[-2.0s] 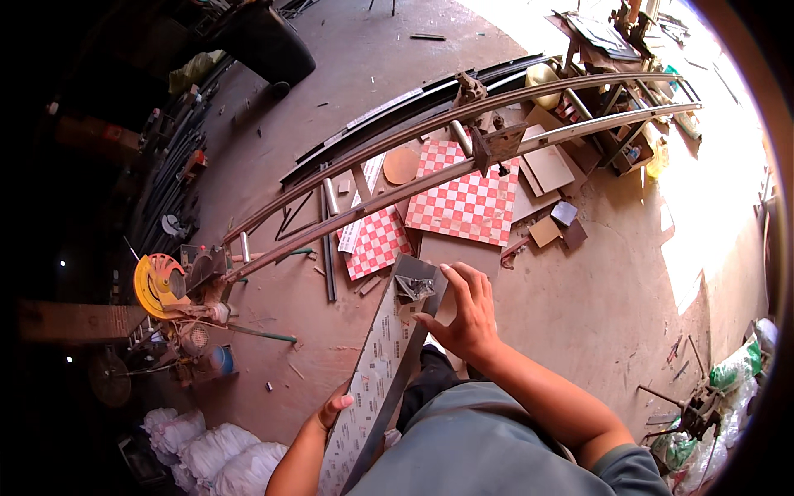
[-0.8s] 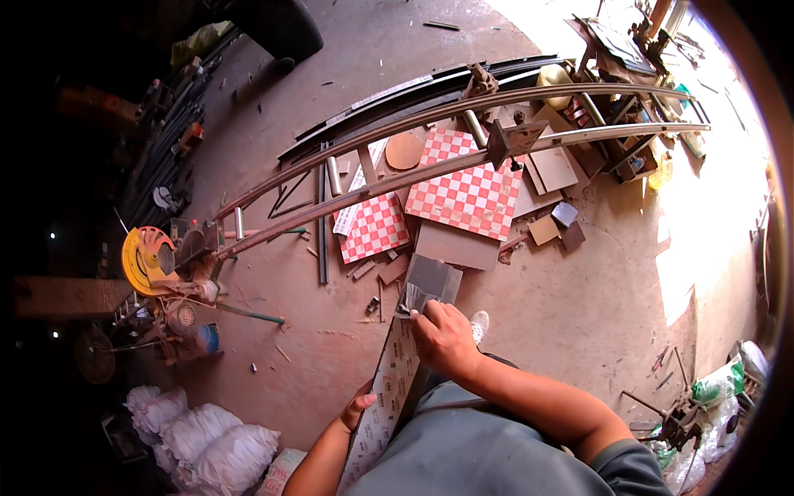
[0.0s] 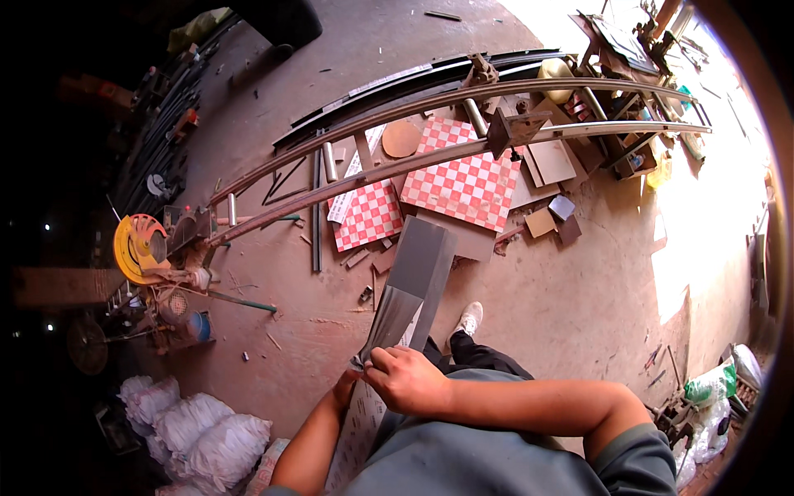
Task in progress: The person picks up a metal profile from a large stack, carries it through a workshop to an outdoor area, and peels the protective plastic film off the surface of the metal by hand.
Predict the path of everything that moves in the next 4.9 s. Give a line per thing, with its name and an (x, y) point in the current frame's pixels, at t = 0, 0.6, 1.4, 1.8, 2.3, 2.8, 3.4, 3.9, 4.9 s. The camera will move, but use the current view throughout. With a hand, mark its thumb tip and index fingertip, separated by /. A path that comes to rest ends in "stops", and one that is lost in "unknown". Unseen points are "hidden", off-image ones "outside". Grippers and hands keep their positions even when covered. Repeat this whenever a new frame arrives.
grey metal profile: (391, 341) (392, 322) (357, 320) (376, 293) (491, 234) (615, 171) (725, 202) (730, 215) (750, 188)
printed protective plastic film: (385, 337) (379, 345) (338, 364) (358, 343) (486, 281) hidden hidden hidden hidden
left hand: (360, 365)/(389, 355) (359, 327)/(386, 324) (319, 334)/(364, 332) (330, 334)/(361, 309) (464, 247)/(472, 236) (620, 151)/(616, 167) (733, 190)/(720, 195) (737, 206)/(723, 210) (753, 186)/(747, 190)
right hand: (375, 380)/(373, 373) (361, 413)/(362, 397) (391, 457)/(352, 406) (395, 465)/(360, 401) (456, 417)/(471, 333) (666, 269)/(683, 203) (680, 341)/(679, 343) (716, 331)/(712, 334) (756, 288)/(753, 292)

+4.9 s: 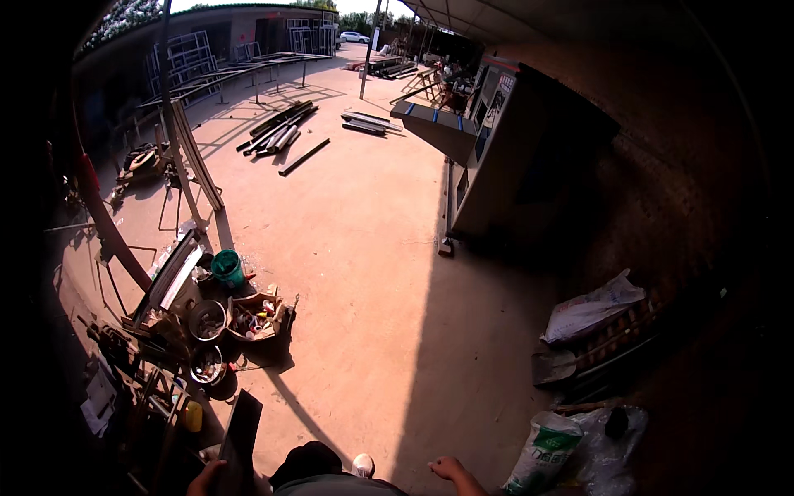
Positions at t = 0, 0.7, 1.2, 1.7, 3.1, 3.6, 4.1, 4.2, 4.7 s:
grey metal profile: (236, 453) (251, 306) (259, 236) (268, 208) (212, 135) (197, 134) (168, 139) (159, 139) (132, 147)
printed protective plastic film: hidden hidden hidden (274, 215) (215, 135) (203, 131) (172, 136) (163, 136) (136, 144)
left hand: (225, 464)/(230, 473) (246, 311)/(248, 322) (259, 238)/(260, 249) (266, 202)/(266, 215) (215, 130)/(212, 139) (200, 129)/(198, 136) (170, 134)/(170, 140) (161, 134)/(160, 140) (135, 142)/(136, 147)
right hand: (428, 464)/(431, 465) (408, 353)/(410, 355) (390, 239)/(392, 242) (362, 185)/(365, 189) (260, 124)/(262, 126) (225, 116)/(226, 118) (195, 128)/(197, 129) (188, 132)/(190, 134) (154, 141)/(154, 143)

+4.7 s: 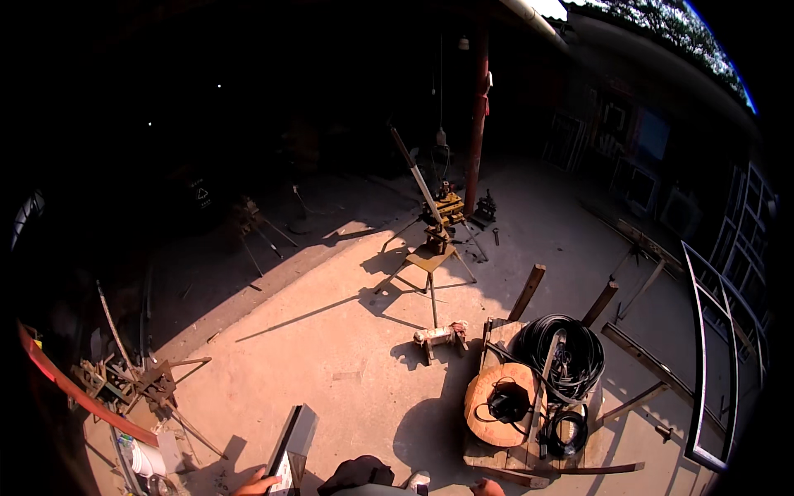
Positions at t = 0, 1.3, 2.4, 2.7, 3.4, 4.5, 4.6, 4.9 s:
grey metal profile: (290, 459) (416, 255) (481, 207) (501, 193) (522, 174) (525, 143) (526, 143) (529, 137)
printed protective plastic film: (283, 477) (408, 262) (477, 210) (495, 197) (524, 176) (527, 144) (527, 144) (527, 137)
left hand: (277, 475)/(275, 473) (415, 255)/(404, 259) (481, 203)/(471, 208) (500, 191)/(491, 195) (525, 170)/(517, 176) (530, 145)/(528, 148) (529, 145)/(528, 148) (526, 135)/(526, 138)
right hand: (470, 488)/(476, 482) (521, 302)/(524, 306) (563, 256)/(564, 261) (570, 251)/(571, 256) (585, 205)/(586, 209) (574, 174)/(574, 175) (573, 175)/(572, 177) (565, 174)/(565, 176)

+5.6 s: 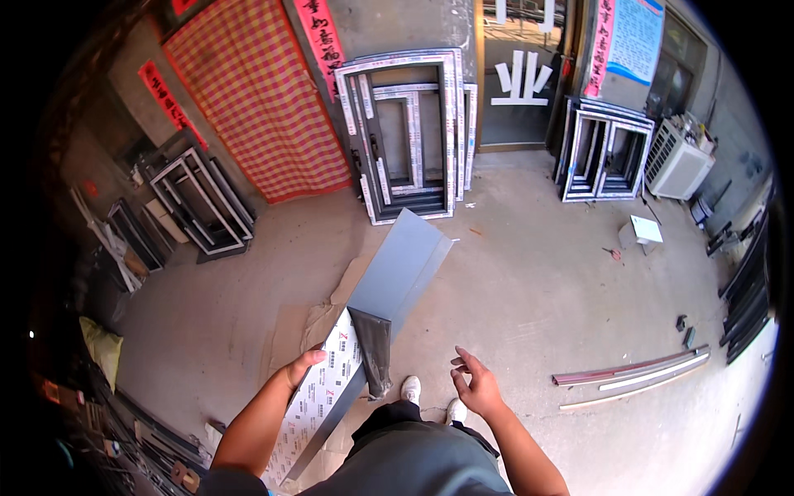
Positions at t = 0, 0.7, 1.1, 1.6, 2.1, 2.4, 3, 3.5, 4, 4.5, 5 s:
grey metal profile: (354, 335) hidden hidden hidden hidden hidden (410, 286) (403, 279) (396, 279) (382, 267) hidden
printed protective plastic film: (347, 360) hidden hidden hidden hidden (387, 314) (383, 310) (370, 305) (359, 304) (346, 288) hidden
right hand: (456, 374)/(461, 348) (536, 340)/(574, 308) (503, 339)/(529, 298) (474, 347)/(484, 303) (439, 349)/(454, 335) (402, 338)/(422, 357) (353, 325)/(368, 347) (336, 321)/(352, 341) (315, 322)/(329, 337) (291, 360)/(313, 330) (313, 298)/(321, 241)

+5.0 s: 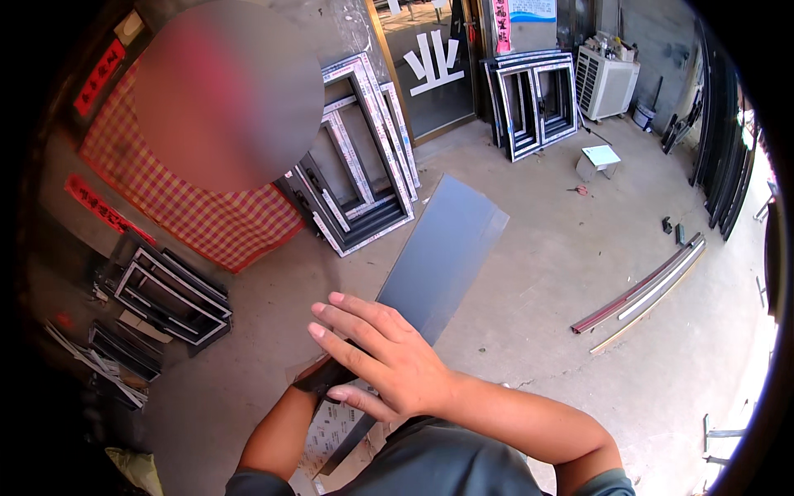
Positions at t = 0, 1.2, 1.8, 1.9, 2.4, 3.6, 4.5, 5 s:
grey metal profile: hidden (392, 340) (390, 353) (387, 357) (383, 370) (356, 283) (330, 269) (216, 268)
printed protective plastic film: hidden (345, 395) (333, 416) (332, 420) (334, 428) (325, 330) (311, 308) (244, 300)
right hand: (337, 390)/(318, 328) (423, 362)/(457, 287) (427, 353)/(432, 320) (436, 342)/(433, 323) (402, 392)/(422, 334) (364, 338)/(380, 309) (396, 334)/(402, 322) (346, 377)/(364, 300)

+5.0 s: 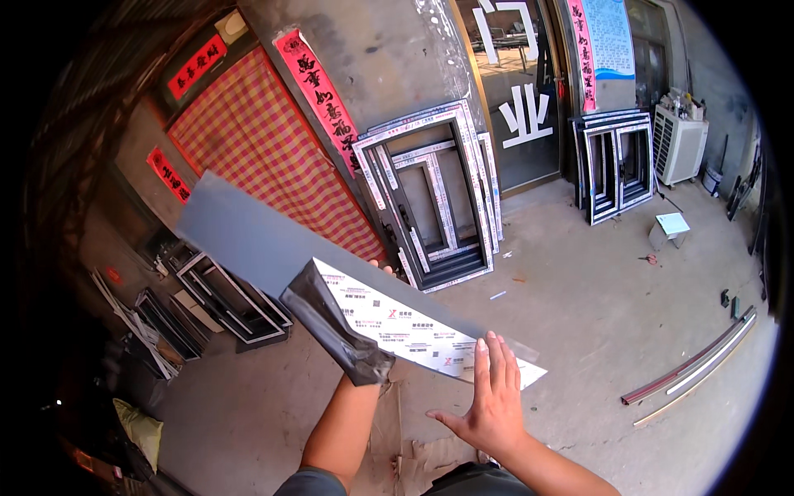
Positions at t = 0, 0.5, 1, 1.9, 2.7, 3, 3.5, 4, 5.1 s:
grey metal profile: (341, 288) (318, 328) (344, 355) (419, 410) (407, 435) (407, 437) (420, 426) (442, 424) (502, 406)
printed protective plastic film: (360, 322) (374, 376) (388, 382) (437, 427) (413, 437) (411, 446) (453, 387) (511, 390) (536, 409)
left hand: (334, 295)/(363, 263) (320, 362)/(359, 313) (293, 488)/(318, 456) (409, 393)/(428, 412) (397, 410)/(415, 418) (396, 415)/(415, 421) (401, 421)/(418, 429) (415, 423)/(431, 430) (471, 398)/(483, 415)
right hand: (443, 410)/(484, 343) (501, 383)/(538, 321) (522, 344)/(523, 287) (462, 394)/(415, 379) (405, 484)/(419, 475) (431, 444)/(449, 434) (491, 324)/(520, 309) (572, 353)/(575, 330) (385, 482)/(373, 449)

